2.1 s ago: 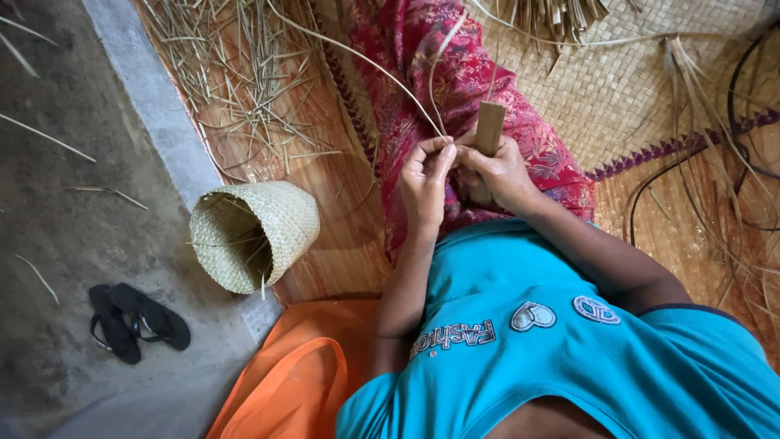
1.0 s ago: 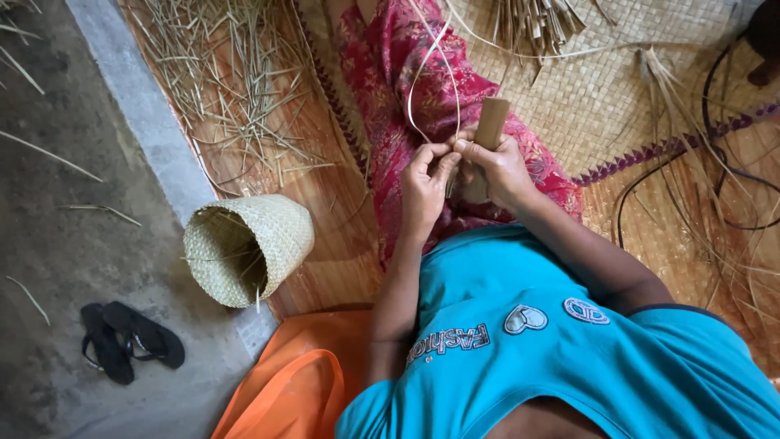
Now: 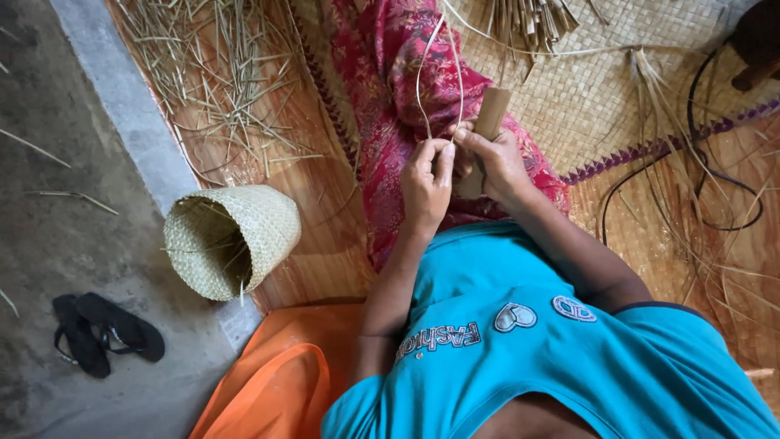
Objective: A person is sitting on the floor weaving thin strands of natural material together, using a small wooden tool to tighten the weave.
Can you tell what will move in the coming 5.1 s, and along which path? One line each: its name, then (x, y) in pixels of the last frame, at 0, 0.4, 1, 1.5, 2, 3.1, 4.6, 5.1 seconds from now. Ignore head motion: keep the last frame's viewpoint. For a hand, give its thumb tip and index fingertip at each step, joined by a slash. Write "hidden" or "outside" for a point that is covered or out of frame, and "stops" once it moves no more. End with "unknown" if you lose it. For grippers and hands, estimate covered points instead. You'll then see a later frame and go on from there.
long thin weaving strands: (444, 138) (445, 139) (448, 136) (452, 137) (453, 140) (446, 147) (452, 159) (429, 152)
left hand: (454, 148)/(458, 151) (453, 149)/(457, 151) (458, 147)/(462, 146) (461, 147)/(465, 149) (465, 152)/(467, 152) (448, 154)/(437, 132) (448, 177)/(445, 157) (441, 168)/(439, 152)
right hand: (459, 134)/(458, 131) (459, 137)/(461, 137) (462, 130)/(464, 140) (466, 136)/(468, 140) (472, 132)/(471, 139) (472, 125)/(474, 137) (472, 135)/(468, 132) (456, 162)/(456, 171)

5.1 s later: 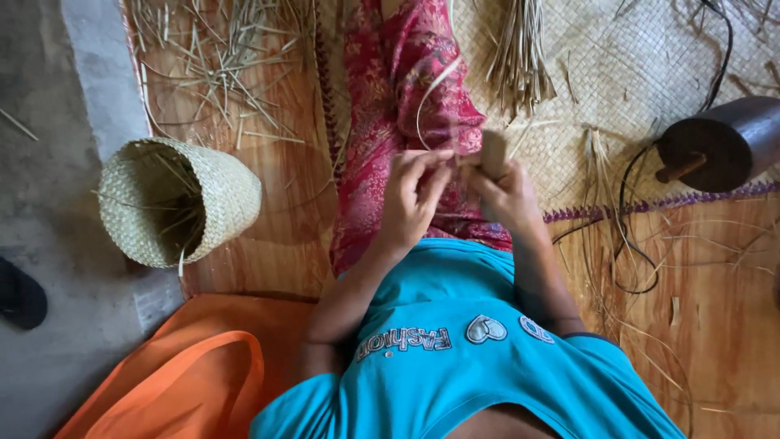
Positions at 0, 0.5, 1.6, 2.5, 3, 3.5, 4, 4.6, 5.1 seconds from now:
flat wooden tool: (492, 159) (507, 159) (536, 161) (494, 169) (489, 170) (486, 173) (477, 171) (454, 177) (469, 221)
long thin weaving strands: (441, 154) (460, 159) (489, 165) (448, 164) (450, 162) (443, 162) (436, 162) (424, 161) (451, 157)
left hand: (451, 170)/(454, 154) (403, 118)/(403, 120) (354, 98)/(362, 89) (446, 154)/(443, 156) (453, 165)/(451, 173) (443, 154)/(442, 156) (440, 172)/(438, 172) (424, 164)/(426, 169) (446, 170)/(449, 164)
right hand: (461, 170)/(458, 178) (479, 178)/(478, 171) (498, 177)/(499, 173) (464, 185)/(462, 177) (457, 179)/(457, 174) (456, 179)/(454, 176) (443, 181)/(443, 178) (429, 184)/(432, 174) (455, 184)/(456, 171)

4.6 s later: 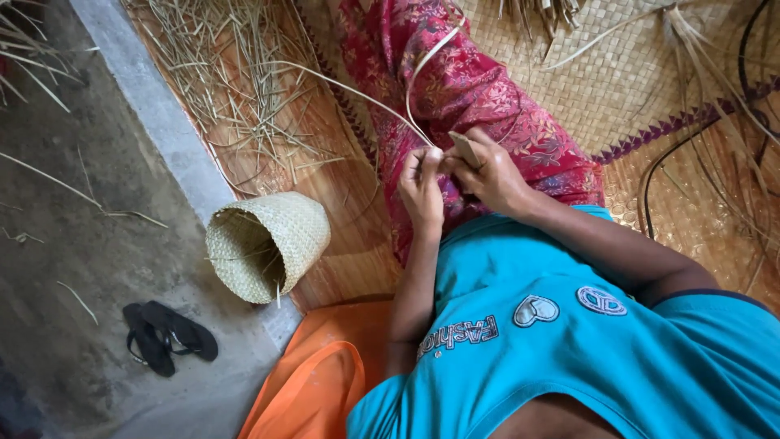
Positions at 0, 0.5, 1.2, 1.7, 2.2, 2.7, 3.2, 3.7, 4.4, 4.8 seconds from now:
flat wooden tool: (467, 152) (480, 201) stops
long thin weaving strands: (433, 146) (445, 138) (455, 151) (456, 140) (458, 138) (457, 137) (455, 140) (439, 133) stops
left hand: (432, 151)/(438, 153) (441, 156)/(445, 147) (463, 160)/(463, 156) (465, 150)/(467, 149) (469, 149)/(473, 149) (467, 149)/(469, 148) (469, 151)/(469, 151) (447, 138)/(448, 137) (445, 134)/(446, 134) (442, 132)/(445, 131)
right hand: (447, 167)/(447, 155) (459, 164)/(458, 150) (518, 90)/(512, 78) (465, 141)/(462, 138) (468, 134)/(465, 134) (470, 128)/(466, 133) (469, 135)/(463, 134) (463, 157)/(459, 158) (464, 151)/(466, 155) (464, 148)/(467, 154)

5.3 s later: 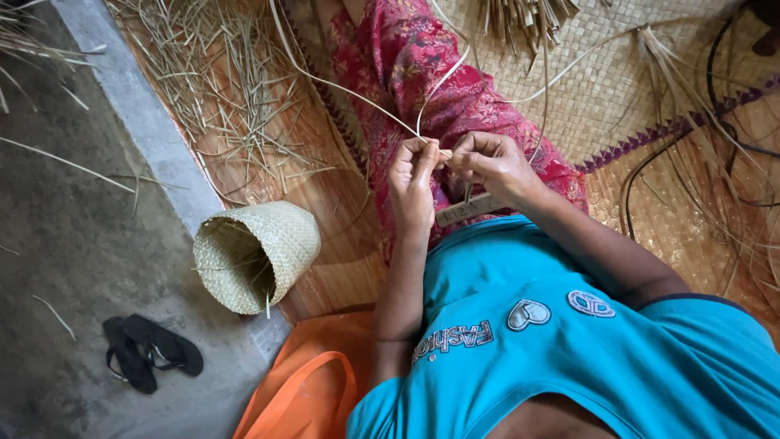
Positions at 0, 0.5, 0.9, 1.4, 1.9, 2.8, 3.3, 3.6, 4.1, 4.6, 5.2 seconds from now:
long thin weaving strands: (429, 144) (430, 145) (433, 143) (441, 147) (440, 154) (454, 158) (450, 154) (443, 148) (450, 151) (450, 153) (447, 142)
left hand: (434, 144)/(436, 142) (433, 143)/(437, 141) (431, 145)/(437, 146) (446, 160)/(445, 157) (444, 173)/(447, 167) (457, 174)/(461, 170) (456, 175)/(458, 171) (462, 167)/(459, 161) (454, 163)/(456, 160) (448, 160)/(456, 156) (450, 154)/(451, 148)
right hand: (456, 160)/(459, 165) (455, 158)/(457, 161) (452, 158)/(453, 160) (452, 160)/(453, 161) (454, 165)/(453, 162) (465, 171)/(464, 164) (467, 172)/(474, 158) (468, 165)/(469, 163) (467, 160)/(470, 162) (461, 161)/(464, 163) (461, 158)/(459, 158)

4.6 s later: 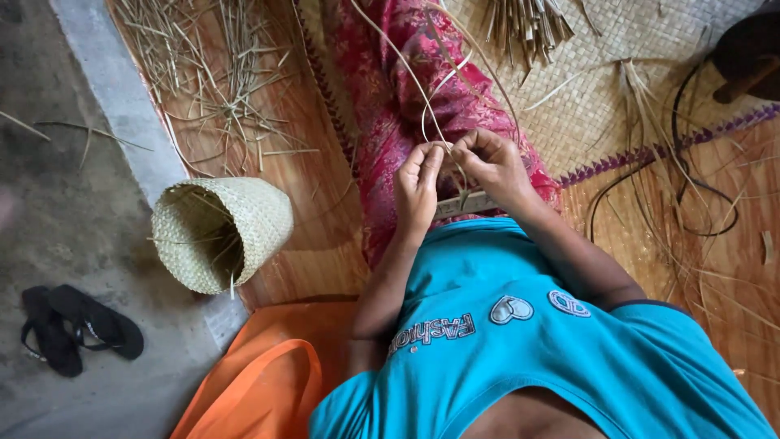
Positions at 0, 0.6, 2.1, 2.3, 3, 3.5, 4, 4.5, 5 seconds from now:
long thin weaving strands: (446, 146) (442, 136) (440, 146) (444, 146) (438, 145) (434, 134) (436, 143) (459, 137) (455, 135)
left hand: (444, 152)/(451, 150) (446, 148)/(445, 143) (437, 145)/(445, 148) (446, 153)/(449, 149) (440, 150)/(441, 149) (436, 138)/(435, 142) (439, 150)/(435, 152) (442, 150)/(436, 157) (465, 150)/(461, 147)
right hand: (455, 156)/(457, 158) (453, 153)/(452, 154) (446, 167)/(448, 166) (450, 163)/(451, 162) (445, 169)/(446, 165) (444, 156)/(444, 157) (444, 157)/(453, 156) (472, 149)/(478, 142) (479, 150)/(485, 144)

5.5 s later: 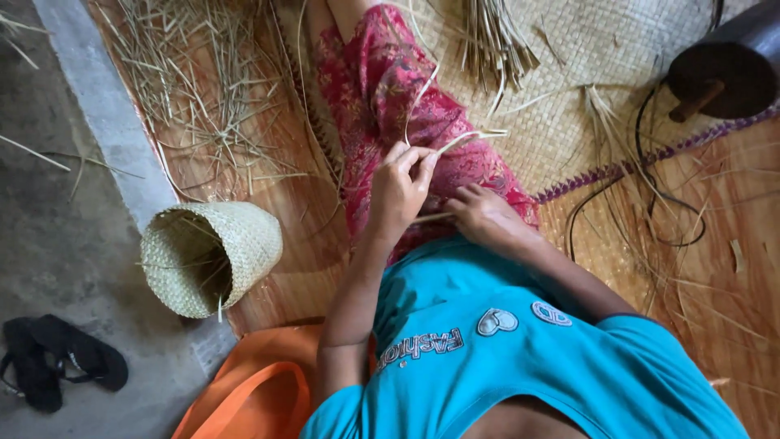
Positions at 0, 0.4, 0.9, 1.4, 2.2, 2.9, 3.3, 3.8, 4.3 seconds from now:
flat wooden tool: (441, 216) (508, 163) (486, 168) (483, 109) (478, 148) (496, 95) (505, 138) (514, 117) (486, 161)
long thin weaving strands: (434, 152) (448, 156) (428, 148) (424, 143) (429, 142) (444, 150) (440, 151) (440, 162) (450, 153)
left hand: (434, 158)/(435, 159) (446, 161)/(444, 165) (465, 171)/(459, 171) (455, 169)/(452, 173) (453, 170)/(449, 169) (452, 169)/(448, 175) (446, 168)/(442, 170) (450, 173)/(450, 175) (454, 178)/(452, 183)
right hand: (457, 217)/(456, 211) (502, 178)/(490, 166) (467, 139)/(474, 143) (460, 114)/(482, 131) (464, 130)/(460, 127) (478, 116)/(485, 125) (487, 130)/(490, 113) (503, 106)/(497, 113) (463, 171)/(464, 165)

